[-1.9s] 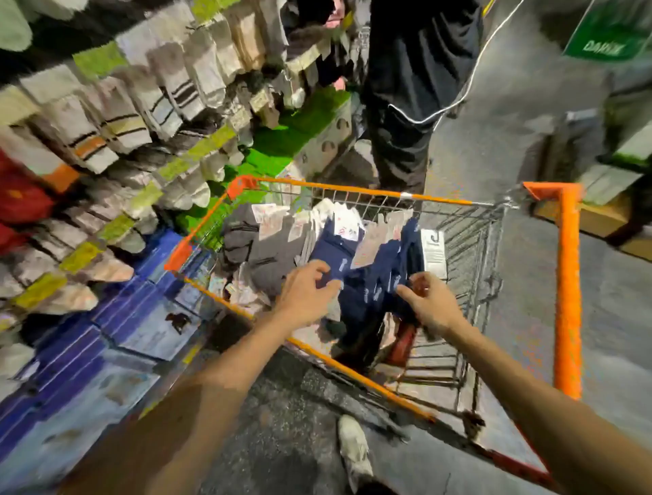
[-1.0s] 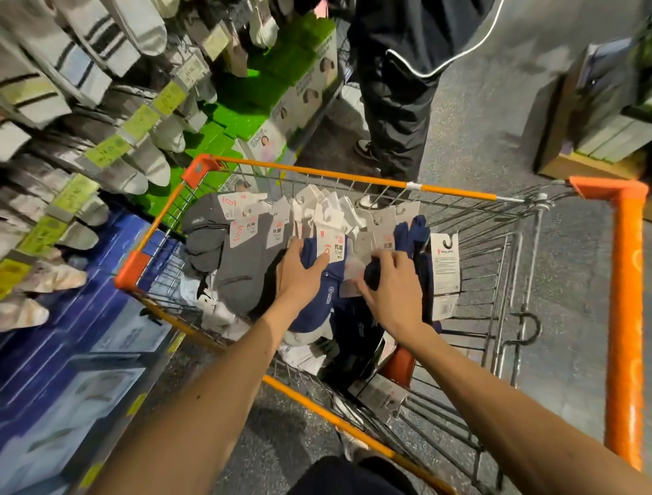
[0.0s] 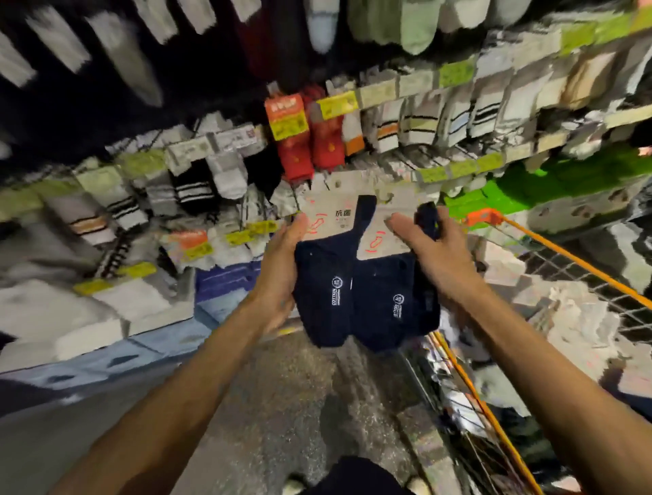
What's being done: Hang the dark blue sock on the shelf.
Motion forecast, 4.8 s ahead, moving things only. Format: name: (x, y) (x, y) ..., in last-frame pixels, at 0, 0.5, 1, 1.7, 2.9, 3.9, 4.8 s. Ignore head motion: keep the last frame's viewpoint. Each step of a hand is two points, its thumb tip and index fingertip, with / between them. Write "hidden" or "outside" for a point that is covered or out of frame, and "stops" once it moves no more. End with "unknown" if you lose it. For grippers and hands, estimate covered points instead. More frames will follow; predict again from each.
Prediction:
dark blue sock pair with white card: (326, 270) outside outside outside outside outside hidden
dark blue sock pair with white card: (383, 281) outside outside outside outside outside outside
dark blue sock pair with white card: (426, 286) (154, 173) outside outside outside outside outside
left hand: (309, 214)/(322, 219) outside outside outside outside outside outside
right hand: (389, 216)/(402, 225) outside outside outside outside outside outside

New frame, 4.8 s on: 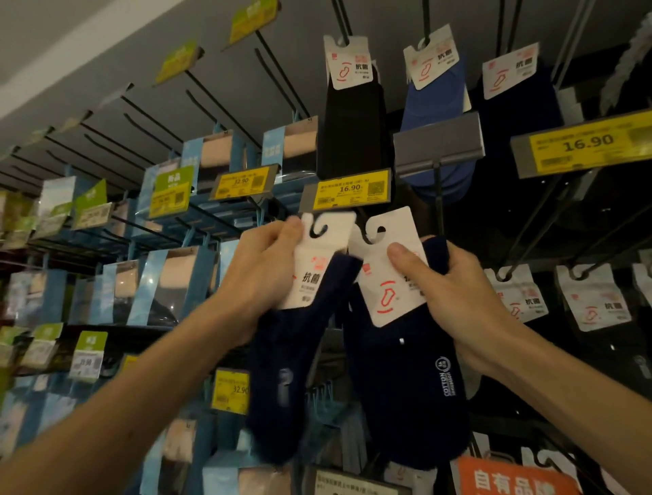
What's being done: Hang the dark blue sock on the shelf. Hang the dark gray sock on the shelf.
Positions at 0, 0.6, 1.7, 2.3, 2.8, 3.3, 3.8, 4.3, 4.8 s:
dark blue sock pair with white card: (295, 337) (239, 292) (251, 297) (297, 327) (347, 313) (364, 315) (369, 324) (400, 362) hidden
dark blue sock pair with white card: (402, 342) (382, 309) (377, 321) (409, 335) (409, 335) (409, 335) (409, 335) (409, 335) hidden
hinged yellow price tag holder: (349, 191) (344, 162) (350, 161) (349, 162) (348, 159) (349, 163) (348, 161) (365, 193) hidden
left hand: (295, 215)/(314, 244) (314, 190)/(324, 140) (323, 202)/(328, 150) (338, 204)/(329, 150) (335, 206)/(324, 149) (363, 251)/(321, 160) (361, 271)/(316, 169) (369, 359)/(292, 396) unknown
right hand: (388, 249)/(387, 256) (363, 224)/(366, 228) (380, 239)/(381, 247) (323, 261)/(358, 231) (344, 238)/(356, 198) (361, 256)/(377, 210) (369, 277)/(382, 231) outside unknown

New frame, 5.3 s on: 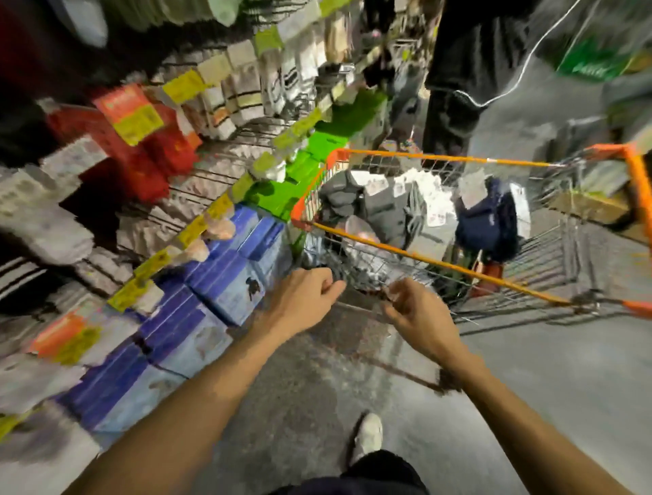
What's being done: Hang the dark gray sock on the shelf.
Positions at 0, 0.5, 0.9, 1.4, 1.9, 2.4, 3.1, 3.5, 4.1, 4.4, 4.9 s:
dark gray sock pair with white card: (381, 209) (381, 209) (379, 216) (392, 217) (380, 214) (385, 207) (309, 184) (7, 200) hidden hidden hidden
dark gray sock pair with white card: hidden hidden hidden hidden hidden (419, 183) (344, 147) (57, 104) hidden hidden hidden
light gray sock pair with white card: hidden (432, 232) (432, 232) (436, 223) (435, 222) (442, 193) (371, 77) outside hidden hidden hidden
left hand: (342, 280)/(318, 295) (385, 206)/(376, 204) (375, 181)/(369, 200) (403, 191)/(390, 197) (387, 184)/(371, 192) (394, 150)/(375, 172) (295, 99)/(273, 123) outside unknown
right hand: (380, 304)/(391, 298) (438, 225)/(448, 222) (432, 194)/(435, 199) (431, 191)/(442, 221) (436, 203)/(445, 216) (439, 166)/(446, 176) (340, 100)/(306, 111) outside unknown

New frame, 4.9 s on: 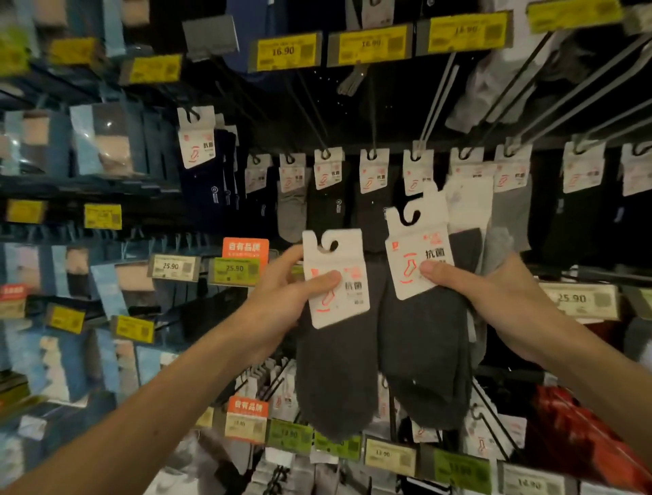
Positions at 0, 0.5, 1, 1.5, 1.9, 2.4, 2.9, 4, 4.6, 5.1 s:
dark gray sock pair with white card: (337, 337) (274, 415) (239, 427) (303, 320) (341, 265) (366, 196) (360, 163) (368, 168) (397, 153) (397, 153)
dark gray sock pair with white card: (425, 318) (346, 409) (311, 431) (391, 326) (445, 270) (470, 234) (454, 219) (443, 224) (375, 208) (333, 209)
light gray sock pair with white card: (487, 260) (399, 349) (347, 361) (434, 251) (504, 200) (546, 162) (531, 139) (513, 164) (445, 209) (451, 203)
hinged yellow price tag holder: (371, 45) (371, 45) (371, 45) (371, 45) (371, 45) (371, 45) (373, 13) (375, 33) (375, 46) (375, 46)
left hand: (336, 278)/(334, 249) (290, 337)/(292, 327) (268, 364)/(270, 347) (312, 246)/(311, 236) (348, 190)/(348, 182) (374, 101)/(365, 58) (358, 61)/(353, 6) (368, 102)/(347, 42) (387, 147)/(376, 143) (358, 124)/(341, 87)
right hand: (424, 267)/(429, 240) (347, 360)/(358, 327) (309, 365)/(319, 344) (391, 256)/(400, 235) (446, 202)/(452, 184) (475, 167)/(483, 149) (460, 152)/(471, 139) (448, 166)/(452, 154) (450, 132)/(429, 142) (462, 133)/(450, 139)

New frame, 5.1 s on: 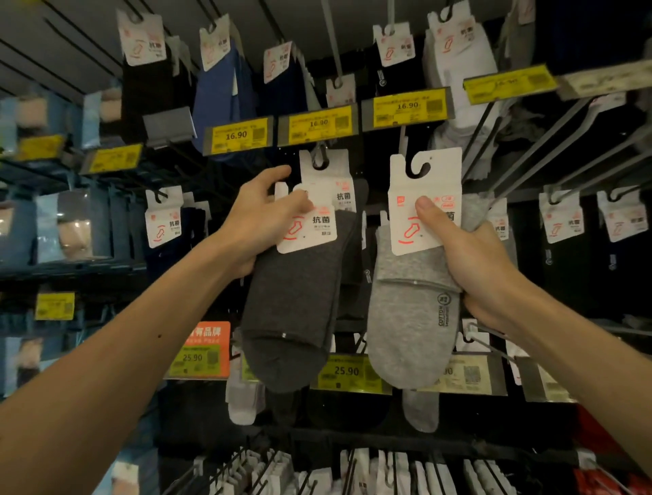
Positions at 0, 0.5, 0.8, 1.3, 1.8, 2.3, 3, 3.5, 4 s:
dark gray sock pair with white card: (295, 286) (302, 237) (314, 225) (315, 236) (338, 239) (345, 249) (327, 244) stops
light gray sock pair with white card: (416, 276) (448, 267) (474, 273) (465, 284) (448, 306) (405, 328) (269, 370) (180, 321) (179, 250)
hinged yellow price tag holder: (319, 126) (318, 98) (321, 98) (318, 98) (319, 125) stops
left hand: (311, 198)/(293, 164) (312, 151)/(293, 92) (325, 147)/(301, 94) (324, 165)/(297, 98) (348, 234)/(328, 200) (341, 249)/(336, 225) (263, 305)/(270, 289) (169, 232)/(164, 203) (157, 177)/(155, 153)
right hand: (416, 202)/(408, 207) (443, 196)/(435, 203) (471, 204)/(464, 207) (454, 217)/(440, 221) (436, 240)/(425, 242) (396, 262)/(387, 262) (283, 297)/(285, 302) (174, 238)/(193, 243) (167, 187)/(175, 163)

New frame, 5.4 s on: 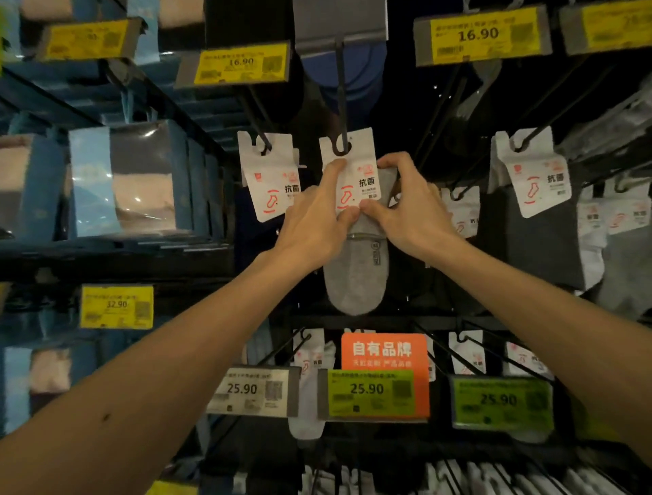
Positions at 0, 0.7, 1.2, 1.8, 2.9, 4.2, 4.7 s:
light gray sock pair with white card: (354, 230) (352, 244) hidden hidden hidden hidden hidden
left hand: (357, 206)/(343, 159) (350, 218)/(321, 234) unknown
right hand: (362, 201)/(377, 162) (411, 268)/(422, 259) unknown

